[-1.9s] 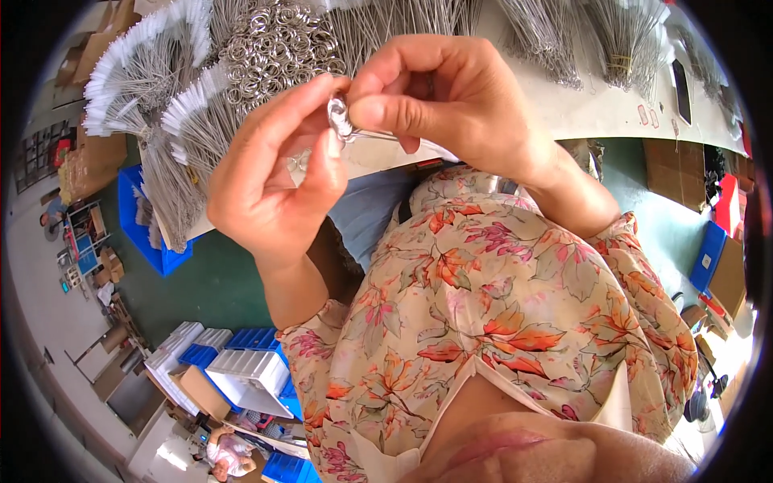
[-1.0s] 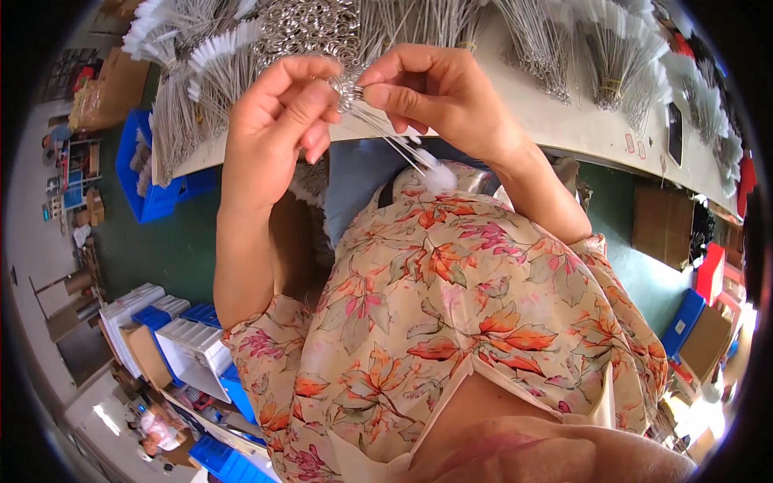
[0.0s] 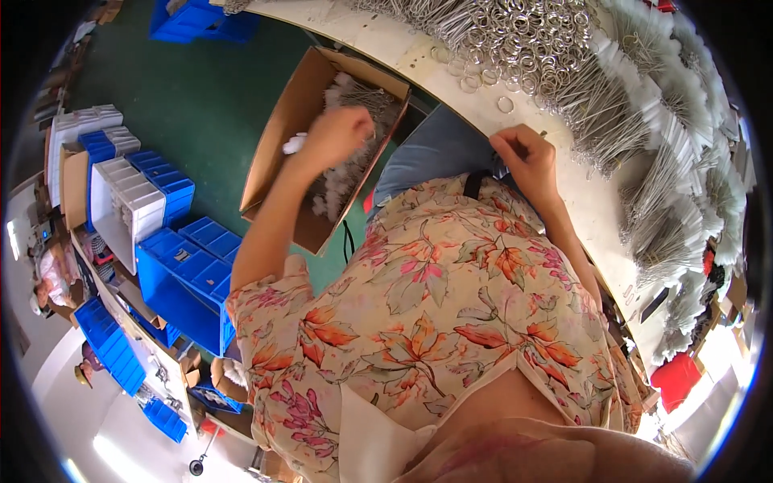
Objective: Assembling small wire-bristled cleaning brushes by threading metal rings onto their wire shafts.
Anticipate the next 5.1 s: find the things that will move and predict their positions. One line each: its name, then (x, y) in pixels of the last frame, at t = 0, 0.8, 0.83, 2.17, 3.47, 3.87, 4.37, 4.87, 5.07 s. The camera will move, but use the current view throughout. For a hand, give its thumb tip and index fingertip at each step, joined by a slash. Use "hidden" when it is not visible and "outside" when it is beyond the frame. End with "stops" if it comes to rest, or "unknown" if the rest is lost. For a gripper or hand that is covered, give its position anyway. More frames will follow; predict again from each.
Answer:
left hand: (366, 128)/(364, 132) (337, 113)/(355, 108) (331, 97)/(352, 91) unknown
right hand: (496, 141)/(498, 141) (504, 176)/(508, 173) (511, 175)/(515, 172) unknown

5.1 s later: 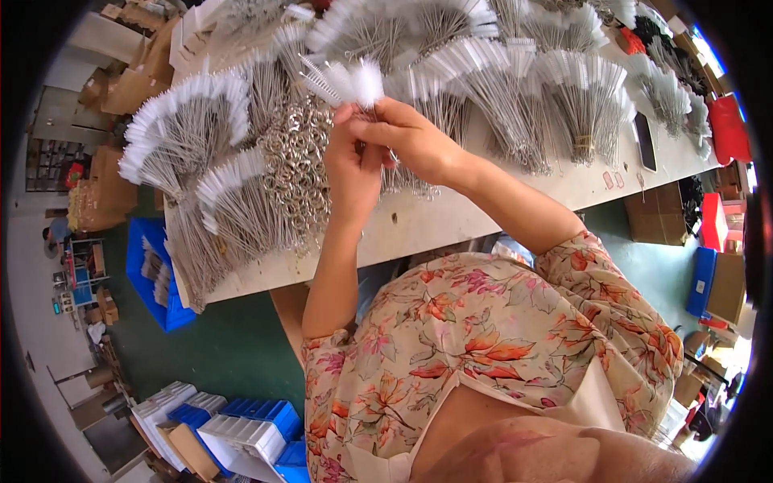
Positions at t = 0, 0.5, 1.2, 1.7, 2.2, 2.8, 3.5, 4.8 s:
bunch of white wire brushes: (360, 103) (423, 137) (540, 204) (408, 222) (469, 189) (385, 218) (400, 220) (478, 196)
metal split ring: hidden hidden (353, 232) (363, 227) (373, 228) (352, 212) (342, 217) (402, 218)
left hand: (373, 126)/(375, 120) (398, 196)/(384, 174) (407, 263)/(400, 249) (356, 223)/(358, 222) (367, 225)/(373, 210) (352, 226)/(335, 195) (343, 225)/(334, 196) (245, 222)/(241, 210)
right hand: (365, 118)/(349, 118) (419, 138)/(408, 149) (461, 243)/(459, 241) (394, 217)/(395, 220) (399, 249)/(387, 240) (362, 207)/(357, 219) (358, 214)/(358, 215) (424, 219)/(409, 218)

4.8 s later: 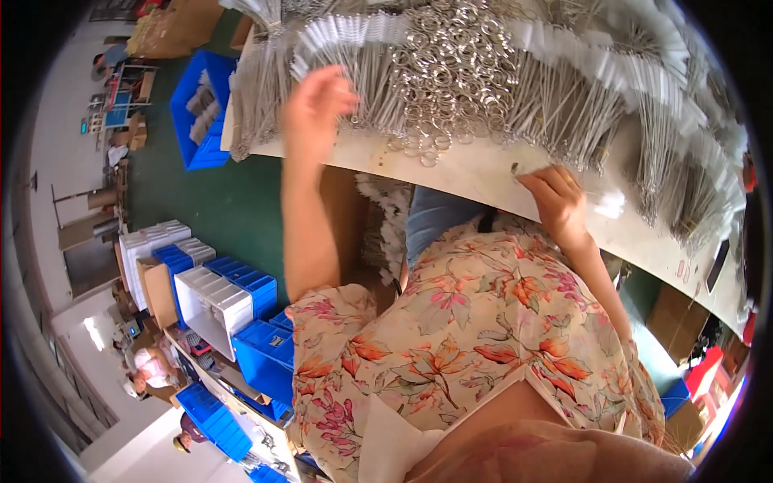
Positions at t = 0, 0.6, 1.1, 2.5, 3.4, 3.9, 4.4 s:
bunch of white wire brushes: (586, 196) (596, 199) (560, 191) stops
metal split ring: (518, 173) (526, 177) (532, 180) stops
bunch of white wire brushes: hidden hidden hidden (716, 237) (542, 178) (573, 178) (671, 260)
left hand: (340, 87)/(341, 71) (256, 78)/(253, 82) (329, 65)/(317, 71) (337, 44)/(344, 42) (586, 141)/(598, 134) (575, 208)/(611, 133) (528, 173)/(523, 163)
right hand: (537, 187)/(525, 177) (542, 188)/(541, 180) (584, 85)/(592, 87) (707, 253)/(709, 256) (622, 129)/(605, 117) (561, 164)/(547, 167) (628, 229)/(628, 226)

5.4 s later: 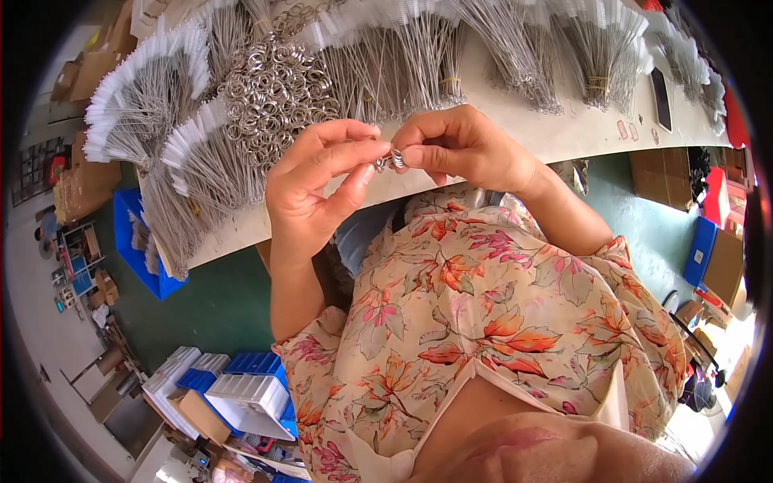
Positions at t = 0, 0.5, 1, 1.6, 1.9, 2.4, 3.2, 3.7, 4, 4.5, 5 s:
bunch of white wire brushes: (405, 167) (396, 149) (404, 166) (359, 170) (336, 178) (284, 284) hidden hidden hidden hidden hidden
metal split ring: (383, 162) (386, 132) (372, 122) (313, 169) (283, 186) (269, 277) hidden hidden hidden hidden hidden
bunch of white wire brushes: (411, 159) (406, 139) (413, 163) (347, 185) (315, 206) (273, 301) hidden hidden hidden hidden hidden
left hand: (368, 166)/(379, 145) (372, 144)/(360, 100) (354, 119)/(347, 89) (293, 165)/(302, 151) (256, 182)/(268, 165) (261, 268)/(267, 265) (309, 243)/(313, 234) (160, 80)/(155, 82) (162, 77)/(156, 82) (149, 64)/(150, 58) (223, 45)/(218, 50)
right hand: (406, 156)/(399, 165) (406, 126)/(387, 125) (390, 129)/(386, 122) (342, 162)/(340, 159) (314, 197)/(312, 184) (356, 207)/(354, 202) (361, 208)/(361, 205) (382, 35)/(381, 30) outside outside outside

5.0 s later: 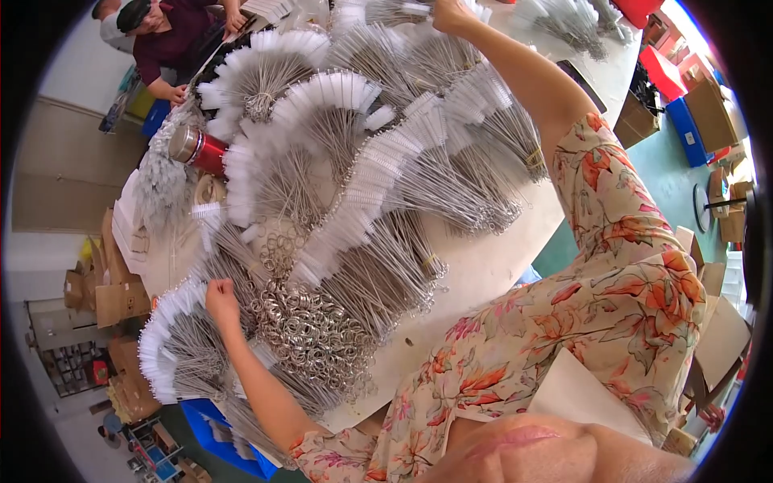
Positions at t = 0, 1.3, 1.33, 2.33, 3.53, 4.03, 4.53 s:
bunch of white wire brushes: hidden hidden hidden (464, 208) (374, 318) (383, 334) (353, 383)
metal split ring: hidden hidden hidden hidden (310, 332) (338, 380) (337, 402)
left hand: (228, 281)/(226, 286) (298, 362)/(302, 350) (303, 355)/(305, 341) (401, 316)/(394, 311) (308, 319)/(306, 317) (336, 357)/(327, 348) (344, 379)/(327, 374)
right hand: (424, 19)/(425, 14) (346, 11)/(346, 10) (334, 22)/(332, 22) (433, 262)/(440, 258) (369, 317)/(366, 313) (366, 360)/(358, 362) (351, 376)/(347, 371)

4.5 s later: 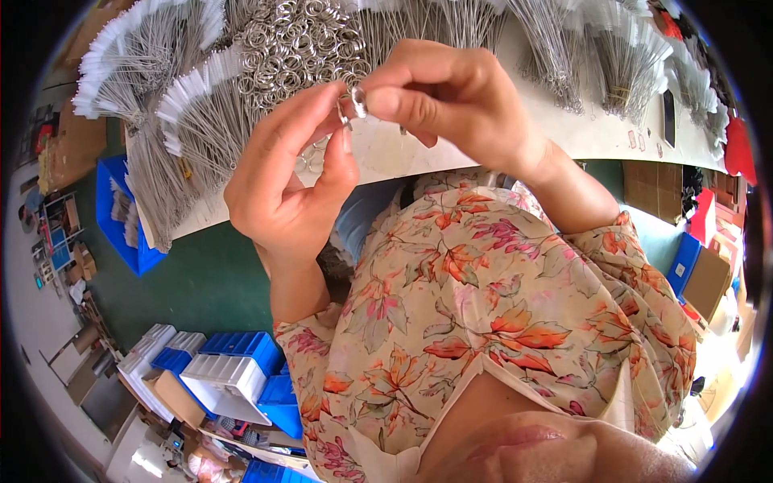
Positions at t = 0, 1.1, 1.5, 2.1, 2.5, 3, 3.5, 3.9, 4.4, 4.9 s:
bunch of white wire brushes: (393, 111) (495, 116) (482, 125) (482, 125) (482, 125) (482, 125) (482, 125) (482, 125) hidden hidden
metal split ring: (349, 106) (416, 145) (419, 149) (419, 149) (419, 149) (419, 149) (419, 149) hidden hidden hidden
bunch of white wire brushes: hidden hidden hidden hidden (603, 44) (659, 64) (680, 76) (476, 10) (490, 100) (442, 122)
left hand: (340, 127)/(329, 87) (173, 174)/(165, 182) (161, 176)/(165, 178) (144, 204)/(140, 195) (207, 116)/(199, 122) (144, 130)/(147, 118) (277, 34)/(300, 30) (483, 46)/(485, 33) (456, 94)/(441, 45) (427, 133)/(418, 101)
right hand: (374, 114)/(364, 109) (431, 129)/(433, 123) (459, 12)/(466, 8) (541, 5)/(549, 4) (549, 11)/(550, 8) (670, 71)/(663, 69) (670, 76)/(666, 77) (503, 29)/(480, 15) (490, 20)/(464, 25) (430, 118)/(429, 137)

